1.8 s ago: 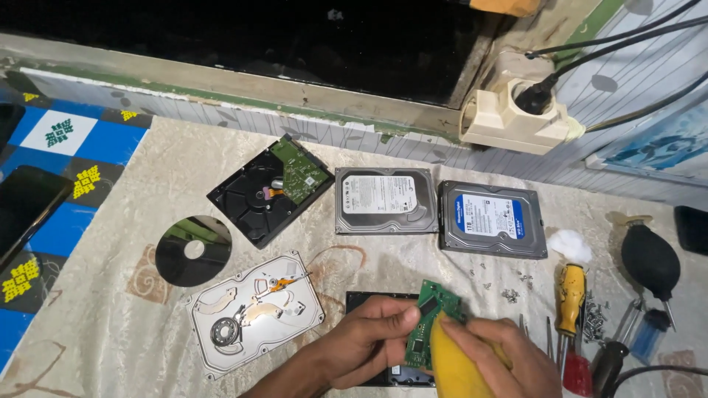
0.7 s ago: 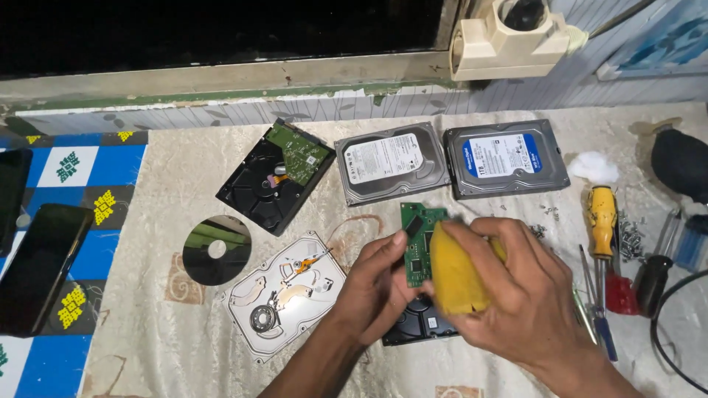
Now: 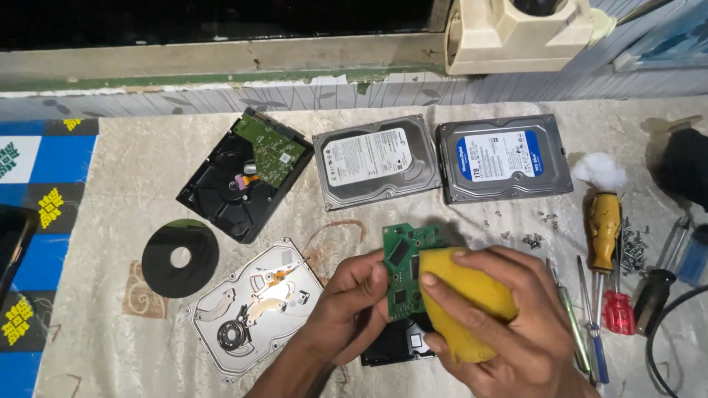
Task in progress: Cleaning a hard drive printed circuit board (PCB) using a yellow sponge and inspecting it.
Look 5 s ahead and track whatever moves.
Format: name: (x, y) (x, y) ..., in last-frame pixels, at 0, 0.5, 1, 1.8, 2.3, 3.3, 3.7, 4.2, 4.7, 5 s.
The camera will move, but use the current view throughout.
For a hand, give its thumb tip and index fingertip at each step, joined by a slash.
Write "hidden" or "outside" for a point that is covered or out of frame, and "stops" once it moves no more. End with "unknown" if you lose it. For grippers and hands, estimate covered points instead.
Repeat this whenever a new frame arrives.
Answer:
green circuit board: (412, 268) (422, 268) (424, 276) (419, 284) (416, 281) (414, 274) stops
yellow sponge: (465, 301) (474, 309) (473, 302) (484, 315) (465, 311) (475, 323) (466, 304) (474, 324) (463, 331) (443, 310)
left hand: (387, 272)/(435, 256) (399, 273)/(435, 256) (397, 285)/(442, 257) (392, 290)/(437, 263) (387, 277)/(426, 265) (387, 274)/(429, 267) (386, 276)/(431, 262) (385, 276)/(429, 259) (384, 278)/(427, 260) (391, 277)/(418, 280)
right hand: (429, 327)/(435, 278) (449, 310)/(466, 282) (451, 295)/(462, 274) (467, 309)/(473, 279) (441, 319)/(448, 279) (446, 325)/(463, 278) (434, 311)/(455, 268) (449, 311)/(450, 280) (438, 326)/(441, 286) (417, 328)/(425, 279)

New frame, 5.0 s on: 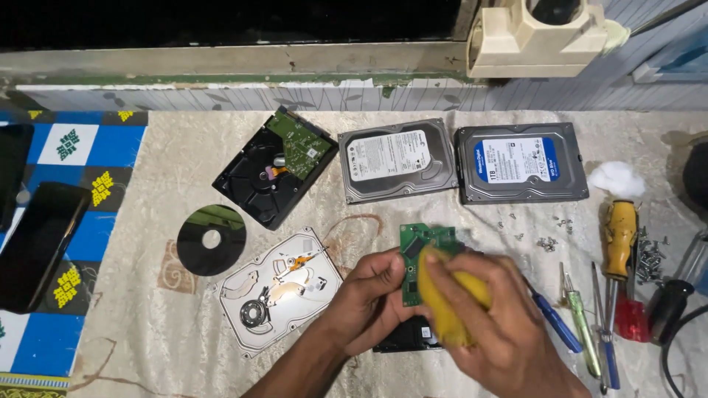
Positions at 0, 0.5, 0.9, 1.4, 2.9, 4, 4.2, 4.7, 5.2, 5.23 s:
green circuit board: (423, 256) (436, 270) (446, 267) (413, 258) (401, 261) (416, 275) (424, 279) (437, 334) (403, 292) (399, 294)
yellow sponge: (450, 294) (455, 300) (457, 312) (441, 358) (451, 327) (468, 311) (473, 320) (483, 345) (444, 310) (435, 309)
left hand: (403, 261)/(429, 268) (417, 286)/(456, 277) (420, 296)/(462, 270) (385, 278)/(426, 215) (365, 277)/(415, 217) (398, 284)/(429, 222) (404, 279)/(430, 227) (408, 314)/(474, 284) (397, 241)/(437, 260) (399, 239)/(432, 264)
right hand: (425, 311)/(434, 262) (422, 313)/(446, 267) (435, 324)/(444, 278) (419, 366)/(408, 317) (441, 380)/(435, 289) (437, 321)/(446, 267) (491, 328)/(449, 276) (472, 336)/(450, 315) (434, 320)/(442, 262) (433, 316)/(420, 266)

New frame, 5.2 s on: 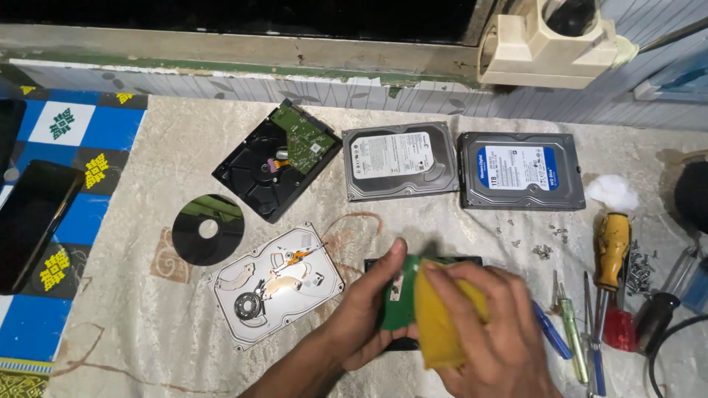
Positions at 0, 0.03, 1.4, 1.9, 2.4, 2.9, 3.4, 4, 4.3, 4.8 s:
green circuit board: (405, 293) (401, 295) (402, 297) (393, 284) (396, 274) (401, 281) (396, 277) (414, 317) (450, 286) (435, 288)
yellow sponge: (446, 313) (437, 311) (445, 314) (445, 354) (413, 328) (413, 321) (407, 318) (487, 313) (528, 282) (513, 290)
left hand: (402, 241)/(439, 263) (404, 240)/(435, 267) (375, 237)/(430, 275) (360, 234)/(422, 252) (352, 233)/(437, 248) (365, 230)/(446, 255) (360, 227)/(441, 254) (383, 239)/(452, 253) (408, 305)/(467, 277) (403, 328)/(465, 272)
right hand: (434, 322)/(447, 265) (433, 319)/(426, 268) (449, 355)/(426, 277) (416, 378)/(421, 320) (414, 357)/(396, 315) (409, 319)/(400, 336) (406, 337)/(389, 309) (451, 303)/(458, 290) (491, 276)/(479, 271) (478, 281)/(470, 267)

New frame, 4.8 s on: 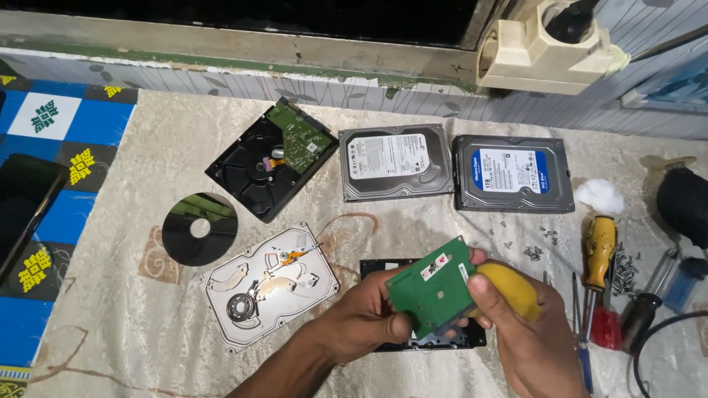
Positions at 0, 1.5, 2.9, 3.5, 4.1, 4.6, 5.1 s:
green circuit board: (434, 289) (436, 302) (425, 294) (407, 262) (436, 255) (438, 310) (437, 296)
yellow sponge: (508, 291) (483, 287) (485, 269) (470, 298) (490, 287) (508, 323) (482, 313)
left hand: (406, 328)/(463, 273) (410, 306)/(453, 306) (401, 317)/(450, 278) (383, 280)/(429, 246) (396, 259)/(436, 254) (409, 267)/(455, 328) (419, 293)/(460, 274)
right hand: (474, 281)/(466, 268) (484, 299)/(471, 273) (482, 281)/(463, 258) (485, 313)/(449, 292) (464, 296)/(481, 272) (477, 319)/(467, 315) (463, 325)/(484, 281)

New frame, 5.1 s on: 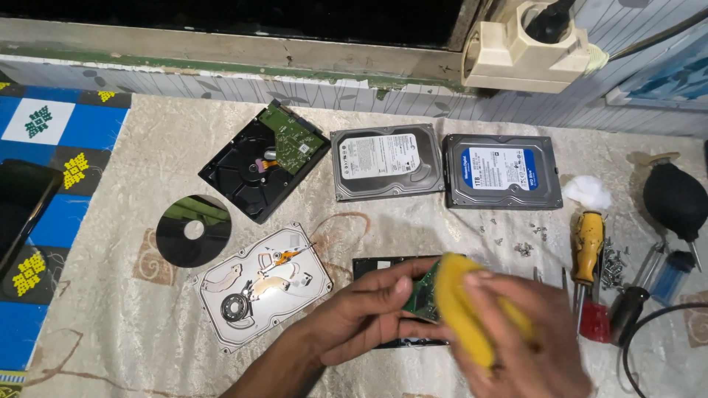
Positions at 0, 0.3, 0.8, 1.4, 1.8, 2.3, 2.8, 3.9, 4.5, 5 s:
green circuit board: (427, 292) (441, 280) (423, 275) (429, 279) (433, 301) (443, 294) (429, 292) (446, 312) (437, 294) (431, 303)
yellow sponge: (471, 307) (459, 321) (473, 321) (452, 333) (490, 324) (524, 289) (518, 279) (483, 298) (478, 301) (485, 288)
left hand: (409, 289)/(450, 271) (412, 296)/(443, 261) (388, 299)/(435, 237) (398, 309)/(440, 242) (407, 321)/(456, 262) (427, 325)/(454, 259) (395, 281)/(457, 280) (441, 329)/(474, 295) (434, 330)/(442, 254) (410, 335)/(455, 279)
right hand: (454, 320)/(472, 276) (456, 343)/(445, 300) (450, 336)/(447, 300) (432, 345)/(423, 310) (490, 325)/(468, 293) (509, 284)/(507, 255) (498, 279)/(496, 253) (465, 297)/(460, 275) (450, 318)/(455, 290) (460, 302)/(460, 275)

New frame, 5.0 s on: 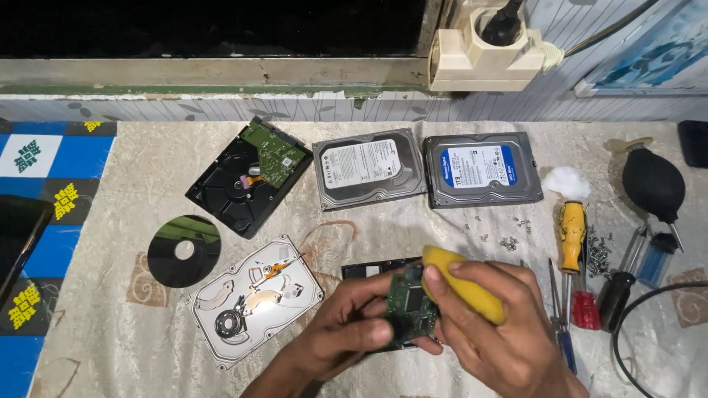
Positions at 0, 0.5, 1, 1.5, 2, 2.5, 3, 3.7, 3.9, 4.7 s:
green circuit board: (412, 302) (405, 292) (396, 285) (400, 316) (397, 340) (426, 286) (412, 291) (393, 282) (394, 279) (406, 290)
yellow sponge: (465, 283) (467, 282) (474, 274) (446, 308) (437, 321) (468, 296) (451, 307) (456, 290) (471, 282) (447, 315)
left hand: (389, 335)/(435, 277) (373, 279)/(435, 273) (367, 255)/(424, 275) (390, 274)/(419, 328) (394, 296)/(415, 345) (396, 323)/(413, 247) (409, 341)/(414, 239) (402, 336)/(399, 234) (402, 331)/(400, 231) (414, 334)/(408, 240)
right hand: (443, 298)/(438, 272) (451, 282)/(448, 259) (447, 287)/(441, 279) (429, 346)/(413, 271) (412, 372)/(413, 291) (432, 326)/(443, 250) (417, 334)/(428, 259) (464, 328)/(440, 258) (470, 308)/(467, 247) (434, 333)/(416, 309)

